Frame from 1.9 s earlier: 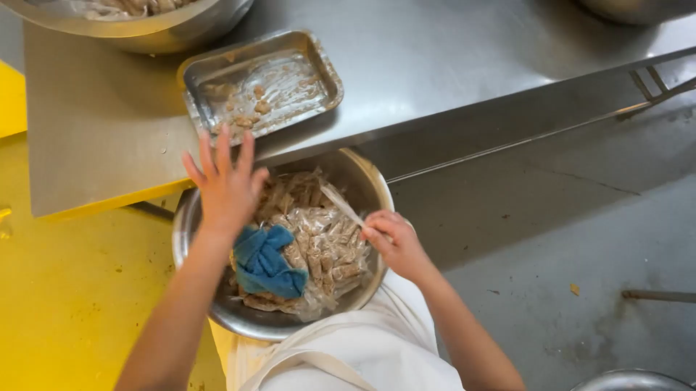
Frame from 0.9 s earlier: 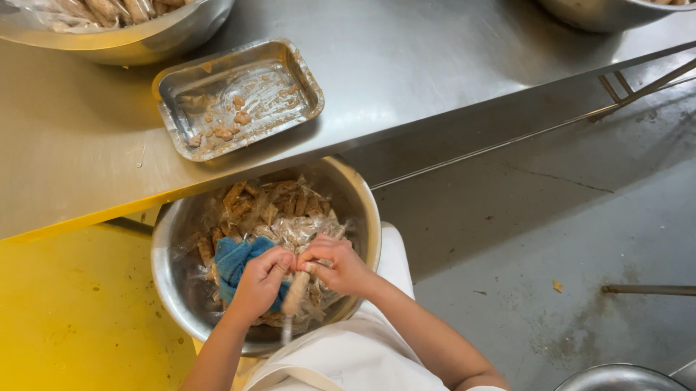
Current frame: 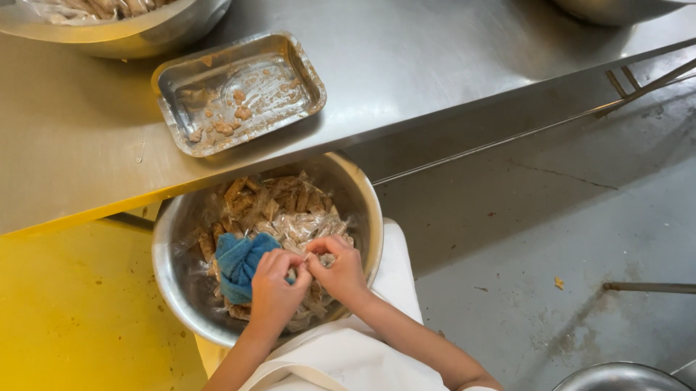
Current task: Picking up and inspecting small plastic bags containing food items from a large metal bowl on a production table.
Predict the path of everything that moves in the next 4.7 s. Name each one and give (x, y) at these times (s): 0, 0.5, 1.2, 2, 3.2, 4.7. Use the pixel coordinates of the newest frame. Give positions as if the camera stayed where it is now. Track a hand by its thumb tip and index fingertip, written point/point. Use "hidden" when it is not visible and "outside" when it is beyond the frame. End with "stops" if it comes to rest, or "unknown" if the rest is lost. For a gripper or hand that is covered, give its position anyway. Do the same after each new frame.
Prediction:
blue cloth: (240, 265) (240, 265) (249, 257) (259, 248) (254, 264) (254, 264)
small plastic bag of food: hidden hidden hidden hidden (328, 227) (272, 238)
left hand: (301, 267)/(302, 268) (296, 268)/(300, 264) (281, 276)/(278, 276) (304, 267)/(305, 252) (270, 213)/(272, 194) (243, 195)/(252, 212)
right hand: (312, 257)/(307, 251) (304, 264)/(300, 267) (319, 251)/(309, 259) (310, 264)/(311, 271) (327, 220)/(326, 220) (290, 244)/(291, 256)

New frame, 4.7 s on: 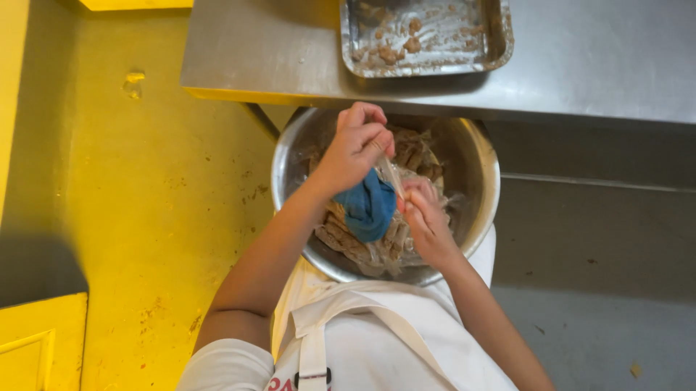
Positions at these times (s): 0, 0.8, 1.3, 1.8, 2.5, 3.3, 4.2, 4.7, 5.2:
small plastic bag of food: (396, 187) (428, 188) (430, 193) (426, 187) (426, 187) (418, 186) (411, 210) (404, 218) (403, 223)
left hand: (390, 134)/(388, 155) (348, 102)/(350, 103) (329, 91)/(329, 87) (394, 145)/(398, 143) (368, 99)/(375, 99) (422, 191)/(418, 158) (406, 213)/(407, 212) (401, 221)/(402, 216) (402, 203)/(401, 204)
right hand: (409, 200)/(403, 211) (440, 181)/(433, 176) (442, 183)/(436, 181) (443, 174)/(437, 171) (438, 176)/(434, 173) (418, 194)/(415, 197) (413, 214)/(409, 215) (408, 216)/(416, 209) (406, 213)/(400, 210)

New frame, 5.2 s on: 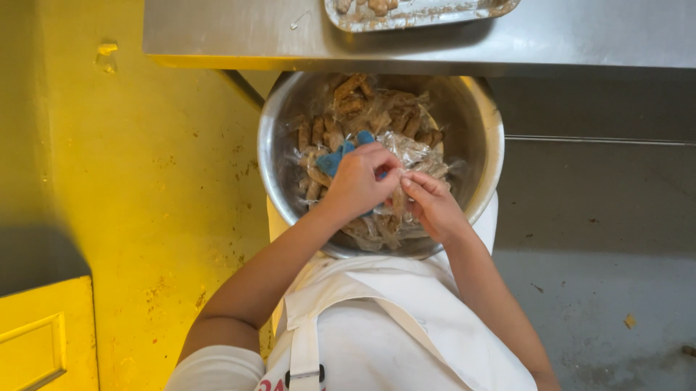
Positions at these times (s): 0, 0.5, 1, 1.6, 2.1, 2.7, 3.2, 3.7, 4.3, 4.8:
blue cloth: (346, 155) (363, 176) (362, 146) (355, 171) stops
small plastic bag of food: hidden hidden hidden hidden hidden (403, 212) (452, 164) (455, 157) (407, 165) (387, 165)
left hand: (400, 172)/(398, 173) (393, 183)/(391, 176) (394, 167)/(375, 125) (401, 109)/(407, 99) (410, 180)/(412, 168) (421, 171)/(421, 162) (443, 229)/(447, 225) (460, 145)/(462, 155) (404, 126)/(412, 146) (321, 24)/(303, 16)
right hand: (404, 182)/(398, 179) (392, 190)/(386, 190) (407, 169)/(399, 162) (426, 150)/(422, 149) (438, 141)/(428, 146) (414, 202)/(407, 202) (455, 152)/(441, 152) (446, 171)/(436, 156) (420, 173)/(406, 185) (398, 179)/(386, 195)

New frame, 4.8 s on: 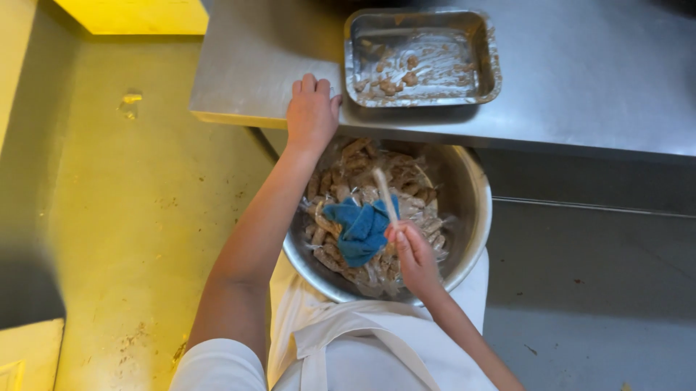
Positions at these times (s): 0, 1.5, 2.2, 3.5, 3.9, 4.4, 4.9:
small plastic bag of food: (391, 217) (475, 210) (466, 209) (415, 239) (411, 251) (485, 236) (410, 219)
short white string: (329, 91) (497, 205) (486, 210) hidden hidden hidden hidden
left hand: (339, 101)/(325, 94) (482, 198)/(491, 198) (475, 202)/(480, 206) (420, 229)/(434, 217) (408, 254)/(406, 247) (380, 103)/(375, 100) (416, 211)/(423, 222)
right hand: (401, 230)/(390, 244) (489, 192)/(482, 192) (475, 191)/(467, 192) (413, 234)/(404, 240) (411, 250)/(412, 254) (497, 250)/(483, 253) (410, 204)/(412, 204)

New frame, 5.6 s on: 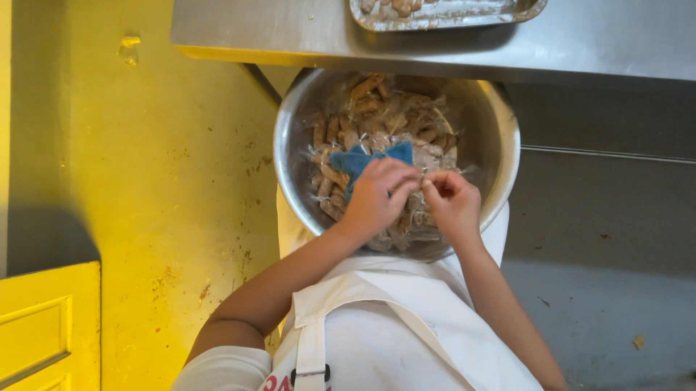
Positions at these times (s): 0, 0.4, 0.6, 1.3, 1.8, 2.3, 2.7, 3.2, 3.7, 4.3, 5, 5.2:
blue cloth: (367, 164) (367, 164) (367, 164) (367, 164) (379, 175) (385, 174) (363, 157) (360, 170) stops
small plastic bag of food: (421, 185) (422, 195) (416, 196) (423, 193) (428, 208) (409, 205) (399, 172) hidden hidden hidden hidden hidden
small plastic bag of food: hidden hidden hidden hidden hidden hidden hidden hidden (414, 119) (463, 139) (427, 159) (421, 162)
left hand: (420, 182)/(420, 175) (415, 193)/(413, 192) (410, 200)/(416, 193) (421, 191)/(421, 191) (403, 176)/(402, 160) (402, 174)/(406, 180) (406, 192)/(401, 152) (413, 142)/(418, 115) (409, 182)/(413, 177) (469, 132)/(470, 152) (315, 12)/(310, 1) (323, 21)/(321, 19)
right hand: (425, 185)/(426, 182) (426, 192)/(437, 178) (419, 195)/(435, 179) (426, 193)/(426, 188) (436, 189)/(427, 186) (403, 199)/(398, 203) (413, 164)/(400, 154) (411, 121)/(413, 109) (411, 118)/(417, 119) (450, 160)/(439, 155) (434, 179)/(422, 186) (428, 178)/(417, 185)

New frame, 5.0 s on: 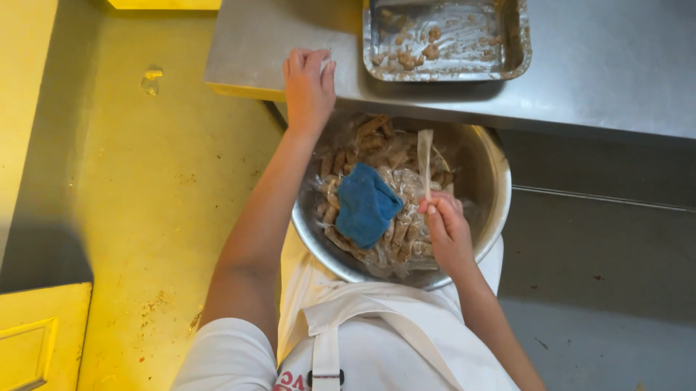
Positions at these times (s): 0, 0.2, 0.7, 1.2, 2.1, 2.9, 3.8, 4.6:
blue cloth: (365, 204) (365, 204) (365, 204) (365, 204) (365, 204) (365, 204) (365, 204) (395, 206)
small plastic bag of food: (425, 190) (420, 192) (442, 190) (454, 195) (454, 188) (439, 191) (421, 223) (404, 224)
left hand: (332, 63)/(328, 55) (337, 71)/(336, 69) (394, 123)/(386, 121) (453, 187)/(450, 189) (453, 179)/(455, 187) (431, 198)/(434, 194) (415, 222)/(417, 220) (402, 198)/(403, 195)
right hand: (432, 208)/(420, 214) (426, 207)/(416, 213) (462, 183)/(457, 179) (464, 179)/(458, 178) (441, 185)/(442, 185) (437, 197)/(435, 193) (420, 225)/(416, 224) (408, 219)/(403, 221)

